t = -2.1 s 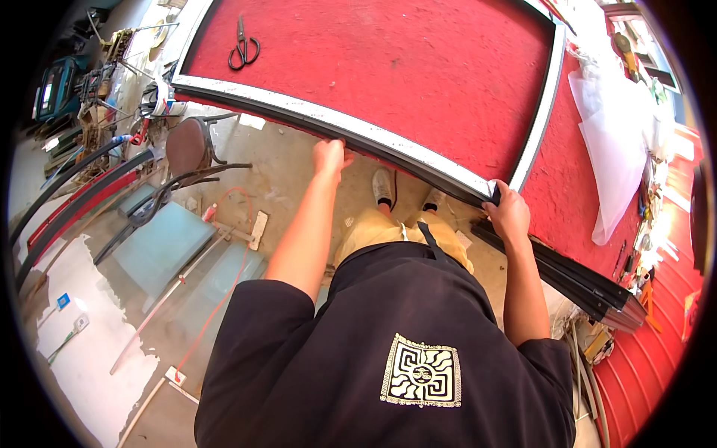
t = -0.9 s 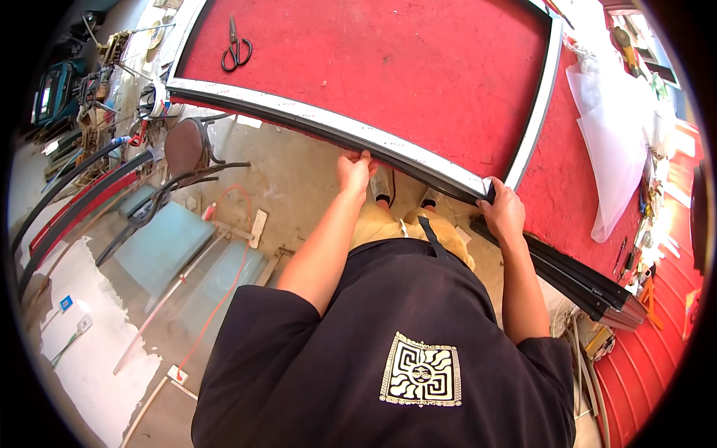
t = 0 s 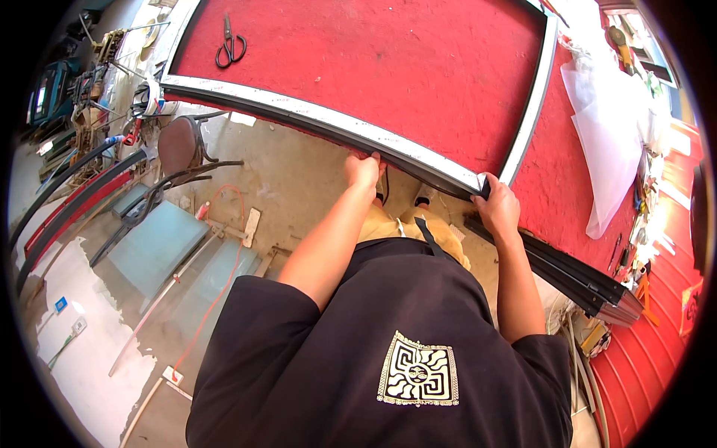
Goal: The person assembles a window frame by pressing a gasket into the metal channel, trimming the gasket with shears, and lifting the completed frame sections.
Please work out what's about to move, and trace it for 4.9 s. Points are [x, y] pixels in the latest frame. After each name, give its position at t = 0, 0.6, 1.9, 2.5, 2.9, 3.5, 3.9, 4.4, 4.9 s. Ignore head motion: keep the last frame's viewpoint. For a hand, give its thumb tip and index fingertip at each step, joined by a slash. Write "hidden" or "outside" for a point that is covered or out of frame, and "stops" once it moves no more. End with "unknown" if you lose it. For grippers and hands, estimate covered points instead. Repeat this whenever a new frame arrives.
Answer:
black rubber gasket strip: [383, 164] [388, 168] [408, 174] [410, 177] [411, 176] [394, 169] [387, 164] [381, 167] [386, 174]
left hand: [376, 150]/[372, 151] [390, 161]/[382, 156] [405, 166]/[397, 163] [410, 169]/[402, 161] [412, 168]/[407, 167] [390, 158]/[391, 166] [385, 152]/[384, 158] [375, 147]/[375, 153] [374, 145]/[375, 154]

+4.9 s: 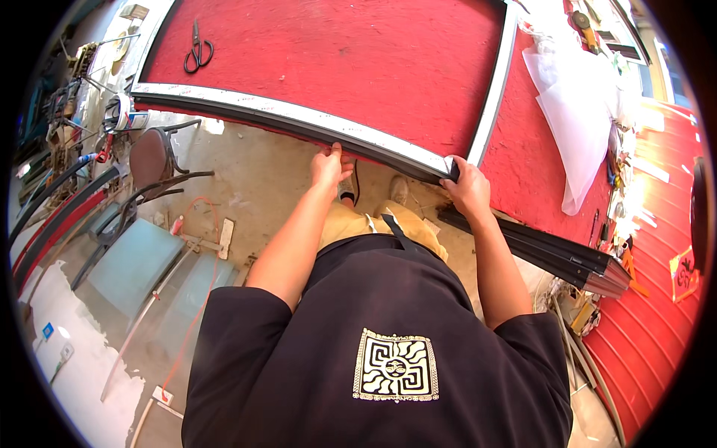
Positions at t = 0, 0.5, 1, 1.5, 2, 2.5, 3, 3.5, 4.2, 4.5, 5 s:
rectangular metal window frame: [334, 58] [352, 64] [358, 65] [354, 62] [357, 65] [356, 64] [358, 62] [355, 61] stops
black rubber gasket strip: [354, 168] [377, 176] [385, 181] [385, 180] [387, 181] [401, 174] [399, 172] [386, 179] [382, 177] [384, 177] [391, 173]
left hand: [340, 140]/[342, 150] [376, 156]/[371, 161] [373, 156]/[367, 160] [373, 156]/[367, 154] [385, 157]/[377, 158] [402, 165]/[395, 165] [398, 164]/[395, 166] [381, 155]/[378, 159] [358, 150]/[357, 155] [351, 147]/[353, 151] [386, 161]/[383, 164]
right hand: [444, 179]/[453, 156] [449, 199]/[463, 176] [461, 197]/[467, 198] [460, 195]/[467, 193] [459, 194]/[469, 196] [460, 190]/[470, 195] [461, 185]/[467, 194] stops

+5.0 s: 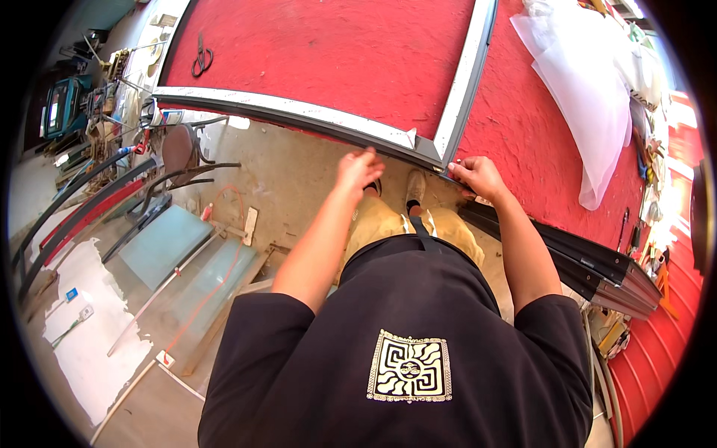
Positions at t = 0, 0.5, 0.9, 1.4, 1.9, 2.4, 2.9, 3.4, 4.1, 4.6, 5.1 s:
black rubber gasket strip: [378, 158] [390, 161] [396, 163] [412, 169] [414, 170] [399, 164] [415, 170] [420, 173] [424, 174] stops
left hand: [369, 146]/[370, 150] [392, 150]/[391, 156] [399, 154]/[395, 158] [417, 163]/[411, 164] [420, 164]/[414, 164] [403, 156]/[404, 161] [424, 163]/[424, 167] [430, 166]/[430, 168] [436, 170]/[435, 170] [438, 172]/[437, 171] [441, 173]/[440, 172]

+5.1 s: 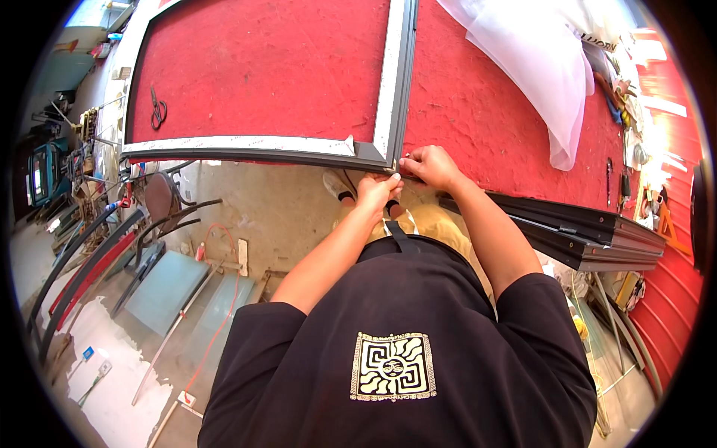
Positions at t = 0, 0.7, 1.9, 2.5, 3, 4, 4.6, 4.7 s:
rectangular metal window frame: [268, 69] [263, 70] [247, 72] [229, 69] [213, 94] [196, 101] [188, 102] [187, 103]
black rubber gasket strip: [394, 175] [381, 175] [328, 175] stops
left hand: [397, 171]/[397, 170] [382, 169]/[383, 172] [272, 163]/[277, 165] [245, 141]/[259, 144] [207, 168]/[221, 171] [174, 173]/[187, 176] [175, 162]/[168, 172] [174, 164]/[167, 174]
right hand: [402, 160]/[410, 167] [401, 160]/[411, 165] [403, 133]/[424, 119] [404, 149]/[417, 133] [331, 213]/[353, 201] [257, 237]/[286, 238] [223, 230]/[245, 224] [222, 230]/[244, 224]

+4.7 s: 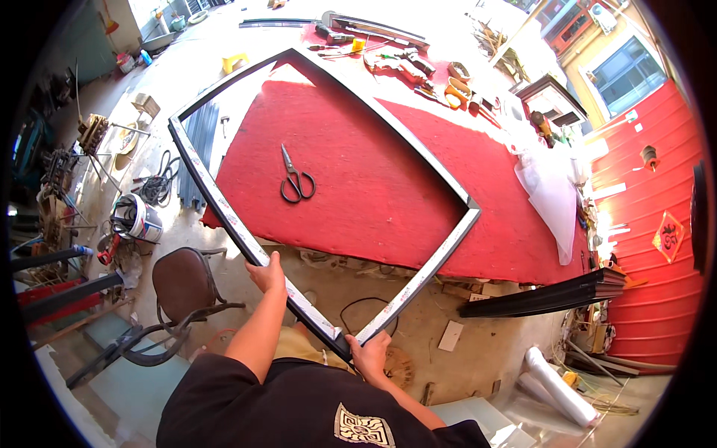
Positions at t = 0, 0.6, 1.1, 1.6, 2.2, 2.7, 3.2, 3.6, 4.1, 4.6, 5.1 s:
rectangular metal window frame: [327, 190] [324, 177] [306, 162] [303, 153] [319, 145] [374, 139] [429, 213] [428, 244] [413, 255] [402, 272] [389, 277]
left hand: [276, 251]/[247, 257] [271, 250]/[247, 258] [276, 256]/[253, 261] [282, 261]/[258, 262] [257, 246]/[243, 242] [236, 190]/[219, 168] [305, 198]/[296, 166] [327, 215]/[320, 186] [333, 218]/[326, 190] [311, 186]/[310, 163] [224, 273]/[226, 277]
right hand: [350, 335]/[377, 330] [374, 327]/[384, 329] [452, 172]/[475, 147] [441, 147]/[452, 121] [492, 174]/[503, 148] [458, 276]/[482, 264] [431, 344]/[448, 337] [421, 358]/[435, 354] [428, 356]/[433, 357] [455, 359]/[444, 358] [441, 365]/[436, 364]

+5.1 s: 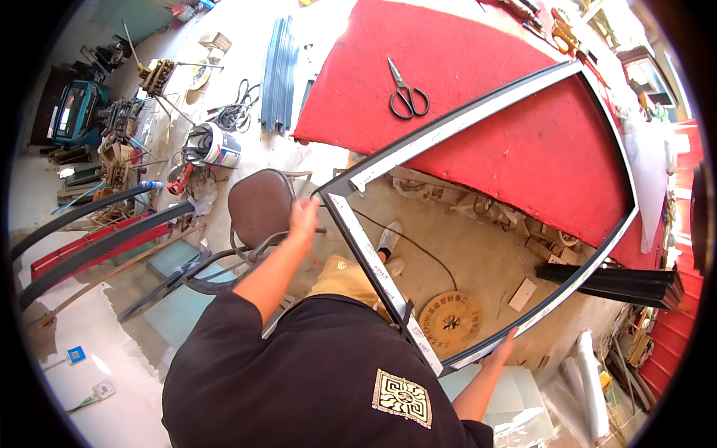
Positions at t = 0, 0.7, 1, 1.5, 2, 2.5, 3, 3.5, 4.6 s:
rectangular metal window frame: [487, 218] [474, 169] [458, 139] [472, 158] [472, 151] [477, 146] [476, 146] [481, 153] [480, 135]
black rubber gasket strip: [403, 237] [403, 237] [403, 237] [332, 109] [306, 143] [308, 160] [300, 137] [293, 146] [316, 164]
left hand: [315, 195]/[316, 199] [336, 138]/[347, 140] [329, 101]/[337, 99] [325, 108]/[324, 107] [304, 131]/[301, 137] [309, 130]/[311, 134] [302, 127]/[301, 131] [300, 137]/[300, 140] [315, 160]/[316, 165]
right hand: [519, 325]/[512, 322] [512, 294]/[500, 298] [487, 266]/[479, 272] [484, 264]/[477, 271] [480, 259]/[472, 266] [480, 255]/[472, 265] [473, 251]/[475, 265] [487, 259]/[486, 269] [385, 220]/[411, 212]

